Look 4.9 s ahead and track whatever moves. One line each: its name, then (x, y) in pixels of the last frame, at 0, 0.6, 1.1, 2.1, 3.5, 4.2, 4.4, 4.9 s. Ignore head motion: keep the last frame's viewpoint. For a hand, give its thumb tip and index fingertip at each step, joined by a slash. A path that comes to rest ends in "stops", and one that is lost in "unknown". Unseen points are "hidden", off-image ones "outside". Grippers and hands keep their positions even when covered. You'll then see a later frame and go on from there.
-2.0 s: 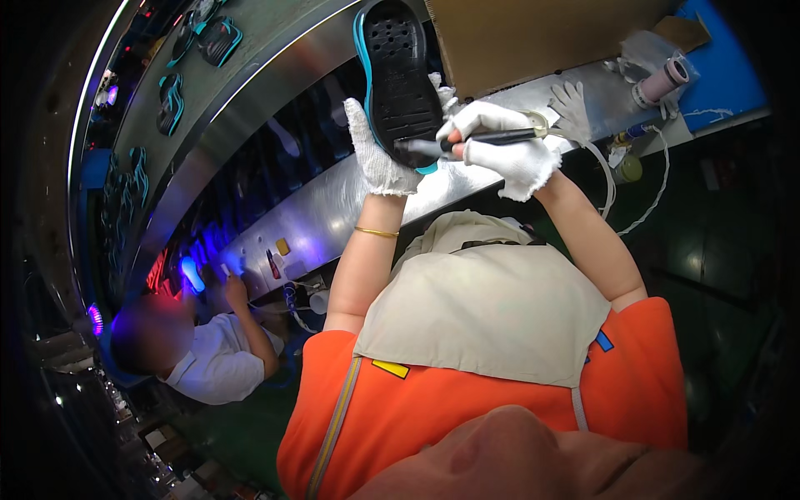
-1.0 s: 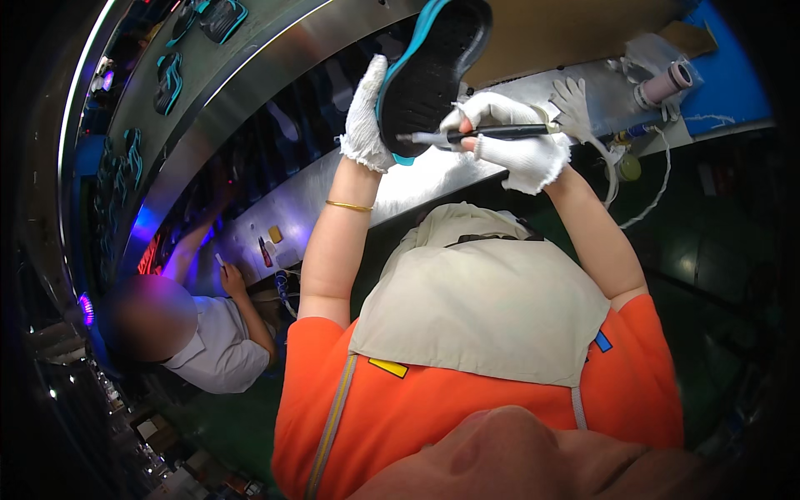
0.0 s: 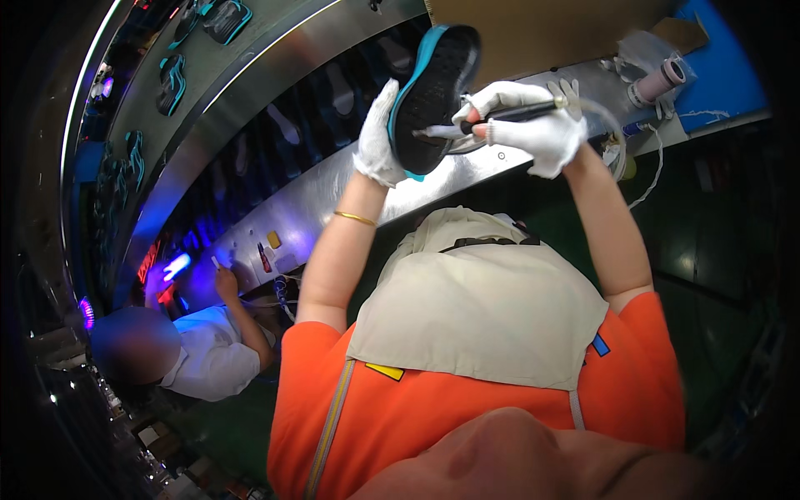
glue brush with hose: (495, 119) (472, 153) (505, 95) (559, 115) (500, 110) (471, 120) (448, 160) (481, 156)
black and teal shoe sole: (432, 100) (418, 110) (429, 115) outside outside hidden hidden hidden
black and teal shoe sole: (226, 20) (226, 20) (226, 20) (226, 20) (411, 146) (421, 156) (414, 159) (411, 173)
left hand: (392, 84)/(445, 85) (384, 114)/(419, 102) (388, 114)/(426, 100) outside (344, 118)/(407, 94) (357, 129)/(402, 107) (351, 130)/(401, 112) (352, 144)/(424, 132)
right hand: (482, 133)/(474, 126) (446, 164)/(446, 158) (487, 86)/(481, 80) (544, 122)/(549, 107) (481, 114)/(482, 96) (445, 128)/(447, 110) (430, 165)/(427, 148) (457, 162)/(455, 152)

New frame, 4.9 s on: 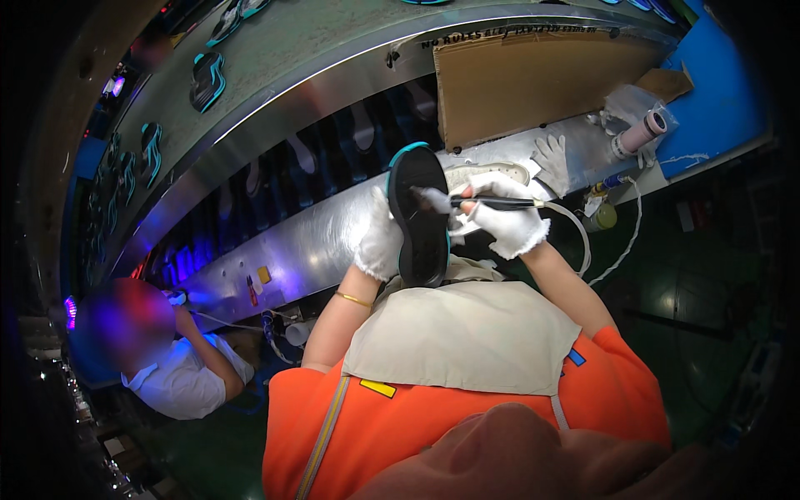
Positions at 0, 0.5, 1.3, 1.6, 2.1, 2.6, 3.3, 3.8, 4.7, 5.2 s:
glue brush with hose: (485, 203) (462, 202) (456, 186) (454, 199) (457, 200) (461, 183) (473, 177) (452, 190) (444, 218) (456, 201)
black and teal shoe sole: (420, 215) (399, 173) (355, 147) (386, 142) (407, 160) (405, 168) (407, 187) (405, 187) (387, 147) (376, 144)
left hand: (369, 183)/(433, 178) (345, 169)/(418, 149) (297, 163)/(399, 115) (324, 146)/(400, 113) (394, 114)/(422, 131) (400, 119)/(425, 127) (379, 176)/(405, 161) (351, 166)/(405, 145) (337, 168)/(397, 133) (327, 162)/(391, 126)
right hand: (464, 207)/(462, 198) (441, 205)/(442, 196) (444, 185)/(443, 180) (438, 218)/(435, 208) (441, 218)/(437, 214) (450, 202)/(444, 196) (455, 179)/(456, 166) (433, 196)/(434, 183) (429, 222)/(427, 211) (440, 207)/(439, 198)

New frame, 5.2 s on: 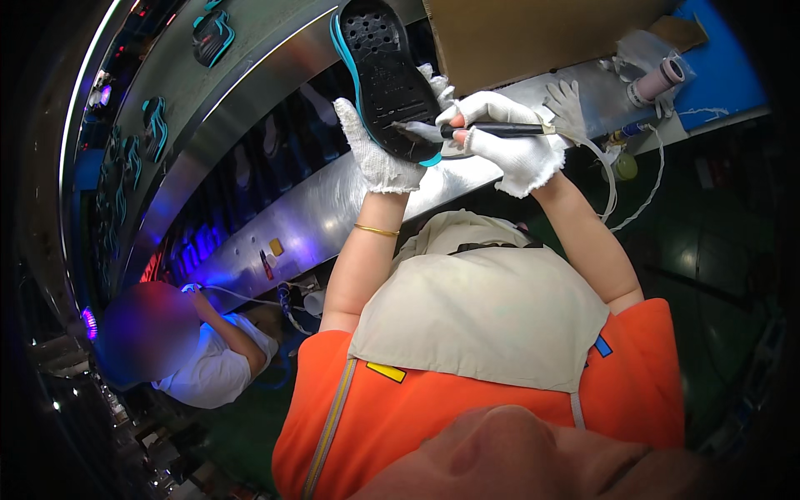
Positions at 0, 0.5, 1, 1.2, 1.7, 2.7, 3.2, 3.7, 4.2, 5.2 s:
glue brush with hose: (478, 130) (481, 145) (466, 152) (479, 146) (504, 141) (491, 114) (505, 104) (600, 92) (533, 100) (519, 119)
black and teal shoe sole: (386, 82) (401, 76) (435, 92) (444, 119) (444, 129) (441, 118) (434, 109) outside outside outside
black and teal shoe sole: (212, 37) (212, 37) (212, 37) (212, 37) (212, 37) (212, 37) (212, 37) (212, 37) (182, 34) (405, 131)
left hand: (335, 104)/(400, 63) (346, 79)/(419, 60) (398, 68)/(438, 75) (418, 83)/(442, 100) (418, 90)/(451, 113) (387, 114)/(448, 98) (387, 102)/(439, 93) outside (229, 16)/(218, 7) (357, 109)/(416, 85)
right hand: (461, 138)/(459, 128) (464, 167)/(458, 159) (458, 174)/(453, 157) (475, 176)/(468, 158) (499, 169)/(493, 151) (461, 112)/(465, 98) (493, 116)/(490, 102) (582, 100)/(597, 84) (518, 104)/(527, 89) (504, 120)/(505, 100)

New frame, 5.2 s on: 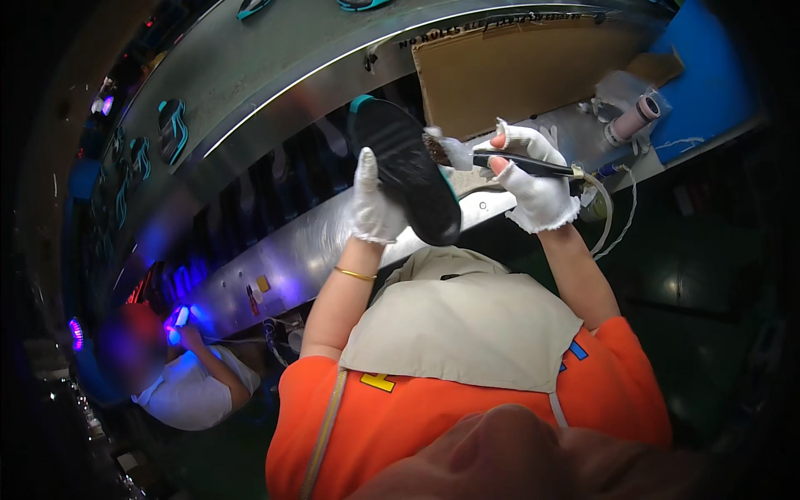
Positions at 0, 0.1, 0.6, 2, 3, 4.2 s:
glue brush with hose: (506, 160) (494, 166) (471, 177) (458, 196) (458, 198) (466, 173)
black and teal shoe sole: (405, 170) (433, 194) (424, 203) (371, 165) (402, 143) (354, 158)
left hand: (363, 147)/(415, 129) (365, 162)/(429, 141) (365, 176)/(417, 159) (317, 177)/(405, 137) (362, 125)/(412, 124) (297, 141)/(351, 116)
right hand: (493, 162)/(494, 143) (480, 168)/(481, 153) (453, 187)/(455, 168) (435, 208)/(436, 199) (445, 219)/(441, 209) (455, 189)/(452, 172)

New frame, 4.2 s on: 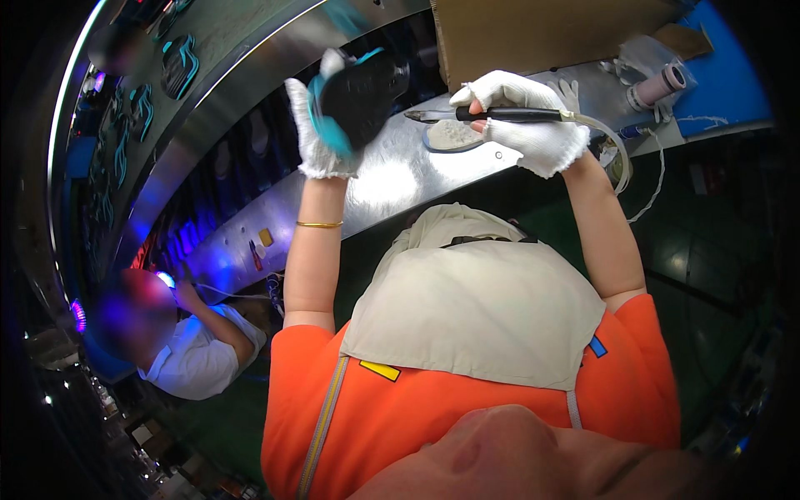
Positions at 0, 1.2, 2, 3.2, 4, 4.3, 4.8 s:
glue brush with hose: (488, 114) (467, 140) (474, 143) (479, 148) (502, 133) (511, 138) (502, 145)
black and teal shoe sole: (359, 100) (395, 106) (392, 79) (420, 78) (457, 114) (455, 123) (431, 90)
left hand: (294, 84)/(355, 55) (339, 96)/(410, 75) (341, 101)/(405, 65) (360, 66)/(437, 60) (444, 70)/(457, 83) (445, 76)/(460, 93) (380, 82)/(441, 76)
right hand: (475, 131)/(472, 112) (445, 146)/(442, 136) (453, 149)/(452, 138) (464, 165)/(460, 153) (482, 157)/(469, 151) (501, 161)/(491, 153) (477, 155)/(469, 149)

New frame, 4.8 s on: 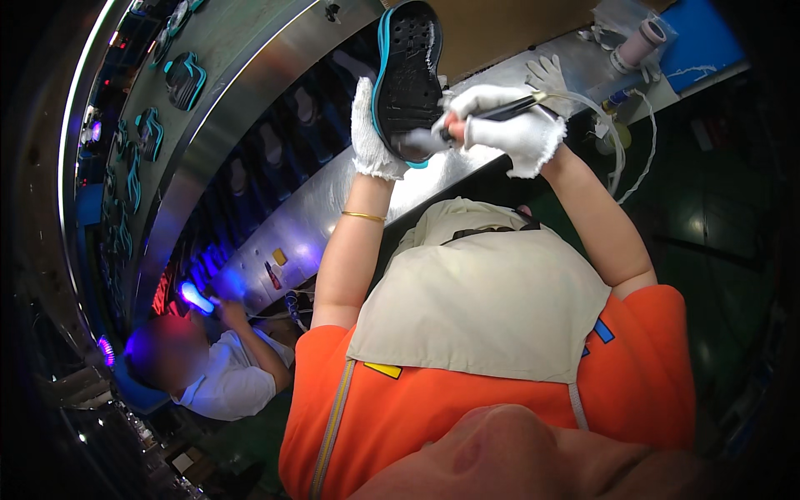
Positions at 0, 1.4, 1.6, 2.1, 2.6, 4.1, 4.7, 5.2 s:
glue brush with hose: (481, 119) (480, 114) (482, 107) (437, 112) (472, 130) (525, 84) (592, 114) (613, 125)
black and teal shoe sole: (410, 82) (415, 98) (418, 100) (428, 97) (416, 97) outside stops
black and teal shoe sole: (185, 80) (185, 80) (185, 80) (185, 80) (185, 80) (202, 86) outside (210, 11)
left hand: (361, 83)/(416, 68) (376, 91)/(421, 78) (375, 89)/(419, 78) (377, 94)/(412, 89) (366, 91)/(423, 79) (197, 64)/(187, 54) outside outside
right hand: (459, 133)/(450, 129) (472, 118)/(463, 107) (479, 117)/(467, 108) (463, 101)/(444, 94) (465, 138)/(461, 129) (503, 93)/(497, 75) (574, 118)/(569, 100) (593, 118)/(586, 100)

